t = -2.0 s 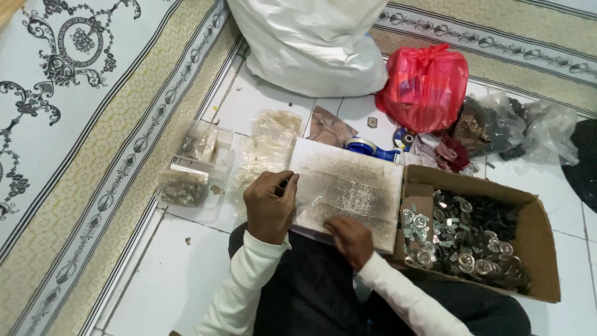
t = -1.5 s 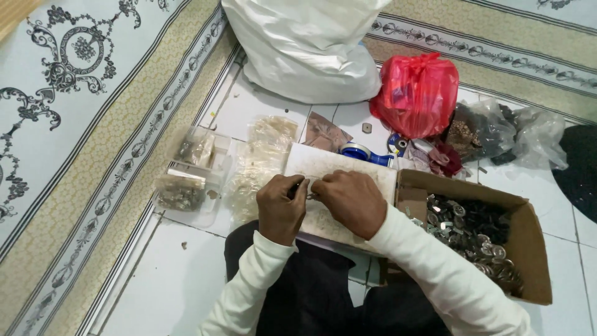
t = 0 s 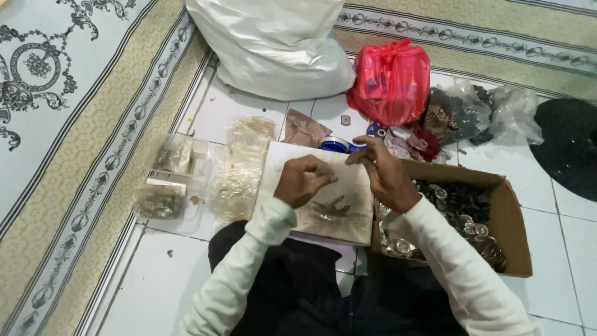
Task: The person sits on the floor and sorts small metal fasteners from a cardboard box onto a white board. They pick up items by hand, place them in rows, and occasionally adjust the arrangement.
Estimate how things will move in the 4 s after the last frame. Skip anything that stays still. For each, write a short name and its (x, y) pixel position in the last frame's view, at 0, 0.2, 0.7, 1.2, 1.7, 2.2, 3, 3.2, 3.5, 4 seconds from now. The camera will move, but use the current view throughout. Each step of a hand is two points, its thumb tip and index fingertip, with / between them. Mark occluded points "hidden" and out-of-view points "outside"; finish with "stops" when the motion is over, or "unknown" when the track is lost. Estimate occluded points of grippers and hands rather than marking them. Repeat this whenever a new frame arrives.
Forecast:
clear plastic bag of metal parts: (338, 182) (348, 162) (320, 201) (317, 206) (318, 198) (318, 193) (315, 193) stops
left hand: (337, 180)/(334, 176) (348, 159)/(343, 157) (297, 242)/(313, 227) (298, 232)/(308, 214) (299, 226)/(304, 219) (304, 208)/(295, 217) (300, 219)/(304, 214) (304, 221)/(304, 215) (306, 221)/(306, 213) (296, 210)/(295, 207)
right hand: (363, 159)/(353, 140) (375, 136)/(365, 116) (338, 239)/(330, 221) (345, 221)/(327, 202) (328, 229)/(328, 227) (327, 210)/(334, 199) (325, 216)/(321, 209) (317, 227)/(318, 209) (322, 219)/(318, 215) (318, 212)/(324, 213)

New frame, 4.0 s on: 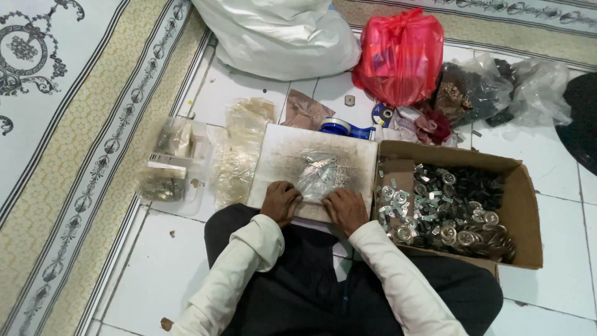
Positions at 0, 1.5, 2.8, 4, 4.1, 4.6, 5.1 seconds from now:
left hand: (300, 198)/(299, 195) (302, 186)/(304, 180) (308, 179)/(307, 173) (321, 203)/(322, 186) stops
right hand: (321, 200)/(328, 201) (328, 191)/(326, 182) (331, 184)/(331, 180) (366, 135)/(364, 135) (365, 135)/(366, 137) (370, 136)/(380, 141) (367, 141)/(389, 141)

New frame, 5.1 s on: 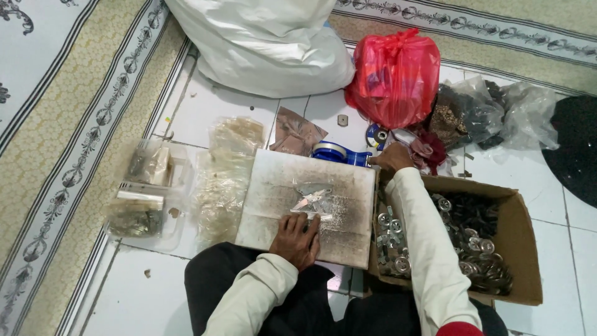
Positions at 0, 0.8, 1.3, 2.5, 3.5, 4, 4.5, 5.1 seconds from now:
clear plastic bag of metal parts: (313, 202) (313, 201) (313, 200) (307, 202) (320, 202) (321, 201) (326, 203) (314, 208)
left hand: (317, 237)/(319, 217) (317, 236)/(319, 217) (317, 235)/(320, 216) (319, 240)/(312, 236) (308, 224)/(305, 213) (315, 223)/(315, 219) (310, 194)/(305, 193) (295, 195)/(302, 202)
right hand: (362, 162)/(384, 162) (377, 163)/(380, 151) (335, 194)/(328, 156) (322, 199)/(303, 170) (330, 223)/(336, 221) (320, 221)/(318, 231) (324, 222)/(325, 229) (303, 209)/(303, 216)

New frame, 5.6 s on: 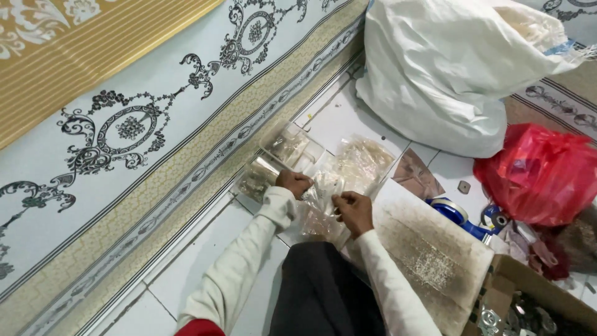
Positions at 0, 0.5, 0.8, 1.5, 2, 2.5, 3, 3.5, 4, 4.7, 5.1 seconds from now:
clear plastic bag of metal parts: (324, 189) (294, 155) (290, 148) (280, 145) stops
left hand: (313, 184)/(311, 182) (277, 144)/(280, 151) (270, 147)/(270, 150) (329, 237)/(326, 236) (328, 234)/(328, 226) (369, 248)/(368, 245) (414, 274)/(414, 270) (422, 275)/(423, 274) (421, 286)/(425, 283) outside outside
right hand: (333, 196)/(337, 199) (304, 159)/(306, 160) (316, 169)/(320, 164) (424, 296)/(423, 287) (460, 315)/(460, 309) (446, 314)/(445, 306) (458, 321)/(457, 313) outside outside outside outside

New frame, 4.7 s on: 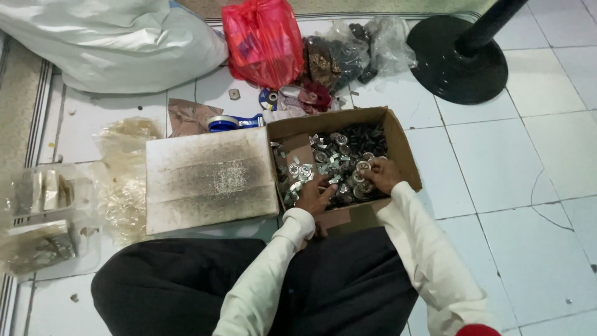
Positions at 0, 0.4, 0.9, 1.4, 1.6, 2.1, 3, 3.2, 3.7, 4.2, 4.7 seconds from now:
round silver metal fastener: hidden (314, 178) (295, 171) (181, 161) (166, 156) (167, 160) (162, 161) stops
round silver metal fastener: (363, 168) (320, 169) (306, 166) (198, 160) (176, 152) (182, 157) stops
left hand: (333, 184)/(329, 177) (317, 177)/(316, 173) (297, 171)/(297, 168) (174, 161)/(173, 160) (157, 157)/(158, 155) (169, 157)/(167, 154) (359, 186)/(356, 189) (359, 186)/(357, 186) (355, 189)/(355, 185) (352, 197)/(354, 192) (357, 188)/(351, 175)
right hand: (360, 171)/(363, 169) (323, 169)/(322, 167) (312, 167)/(310, 160) (204, 158)/(206, 150) (185, 150)/(184, 145) (218, 151)/(219, 144) (370, 185)/(366, 179) (371, 186)/(368, 180) (377, 180)/(375, 174) (379, 179)/(377, 172) (381, 174)/(383, 170)

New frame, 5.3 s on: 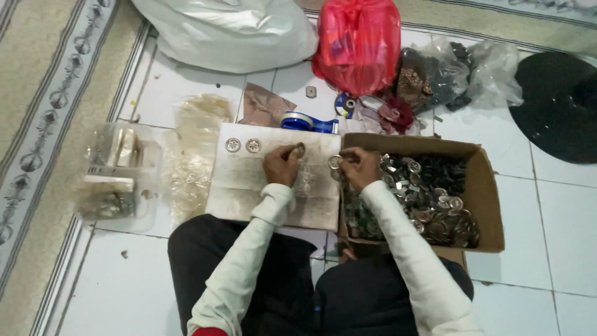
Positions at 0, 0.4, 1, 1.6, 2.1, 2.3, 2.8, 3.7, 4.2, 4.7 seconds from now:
round silver metal fastener: (299, 150) (268, 145) stops
round silver metal fastener: (335, 162) (282, 145) (280, 146) (281, 147) (285, 148) (285, 148) (285, 148) (285, 148) (285, 148) hidden
round silver metal fastener: hidden hidden hidden hidden hidden hidden hidden (416, 211) (400, 179) (301, 151)
round silver metal fastener: hidden hidden hidden hidden hidden hidden hidden (438, 202) (425, 176) (321, 153)
left hand: (297, 150)/(295, 147) (260, 146)/(261, 141) (258, 151)/(258, 151) (267, 153)/(265, 149) (402, 187)/(400, 183) (421, 214)/(417, 209) (414, 223)/(414, 214) (418, 220)/(412, 219) (395, 178)/(395, 177) (296, 149)/(296, 148)
right hand: (342, 159)/(342, 151) (286, 142)/(286, 135) (274, 151)/(275, 140) (280, 156)/(281, 140) (416, 179)/(417, 172) (438, 212)/(438, 205) (438, 210)/(442, 204) (440, 200)/(443, 192) (433, 175)/(439, 171) (326, 148)/(326, 144)

